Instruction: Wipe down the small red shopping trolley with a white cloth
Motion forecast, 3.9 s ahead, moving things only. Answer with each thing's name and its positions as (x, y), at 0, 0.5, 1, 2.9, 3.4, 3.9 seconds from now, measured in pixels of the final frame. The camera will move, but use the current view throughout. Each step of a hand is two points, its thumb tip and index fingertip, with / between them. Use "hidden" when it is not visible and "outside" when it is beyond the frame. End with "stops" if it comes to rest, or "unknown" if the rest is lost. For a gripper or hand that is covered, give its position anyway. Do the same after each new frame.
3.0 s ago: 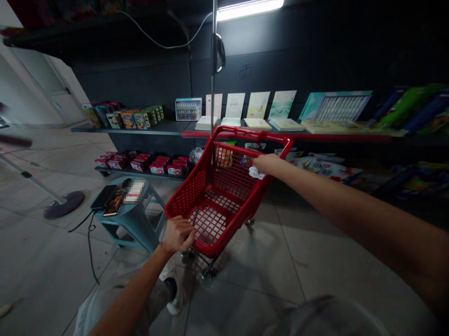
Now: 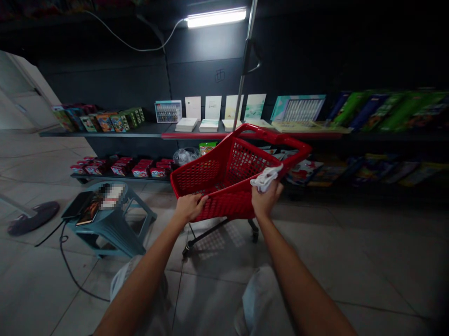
white cloth: (266, 178) (233, 191) (204, 202) hidden hidden (232, 199)
left hand: (207, 197)/(200, 204) (205, 192)/(197, 201) (199, 189)/(194, 198) stops

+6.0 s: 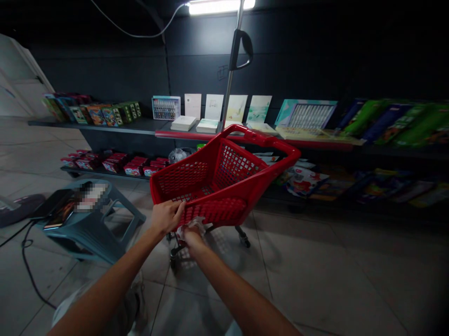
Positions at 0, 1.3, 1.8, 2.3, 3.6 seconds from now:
small red shopping trolley: (214, 185) (213, 188) (215, 187) (215, 188) (210, 194)
white cloth: hidden (264, 202) (234, 211) (204, 221) (292, 205)
left hand: (184, 204)/(180, 213) (182, 208)/(178, 217) (184, 209)/(179, 218) (184, 208)/(179, 217) (167, 212)/(157, 223)

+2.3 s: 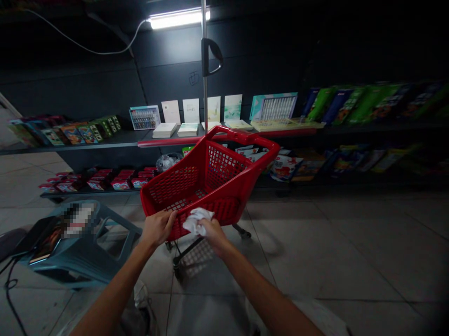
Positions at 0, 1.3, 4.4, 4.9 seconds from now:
white cloth: (197, 221) (271, 191) (235, 221) (221, 222)
left hand: (175, 213)/(172, 222) (160, 220)/(152, 233) (188, 205)/(187, 202) (185, 206)/(185, 203)
right hand: (198, 222)/(196, 217) (262, 200)/(262, 192) (224, 220)/(230, 220) unknown

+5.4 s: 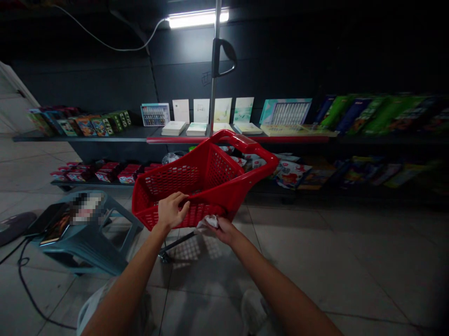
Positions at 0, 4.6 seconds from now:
small red shopping trolley: (200, 187) (184, 190)
white cloth: (209, 222) (227, 146)
left hand: (188, 202)/(189, 199) (175, 218)/(154, 194)
right hand: (212, 216)/(214, 213) (235, 152)/(235, 151)

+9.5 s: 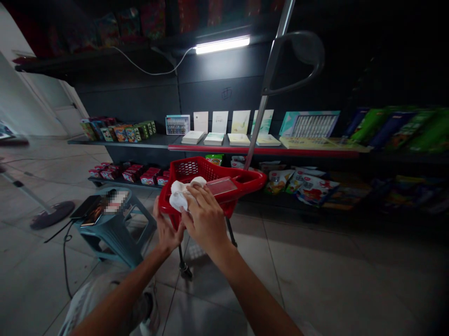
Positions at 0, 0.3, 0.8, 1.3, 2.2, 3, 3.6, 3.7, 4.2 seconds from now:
small red shopping trolley: hidden (205, 186) (202, 191) (196, 192) (184, 191) (183, 196) (179, 190) stops
white cloth: (182, 193) (176, 190) (235, 178) (234, 184) (189, 200) (212, 185) (142, 104) (143, 141) (158, 182)
right hand: (184, 208)/(180, 193) (181, 209)/(172, 195) (238, 186)/(234, 184) (240, 192)/(237, 186) (194, 210)/(192, 202) (220, 188)/(216, 184) (138, 111)/(140, 104) (142, 143)/(144, 136) (157, 185)/(157, 178)

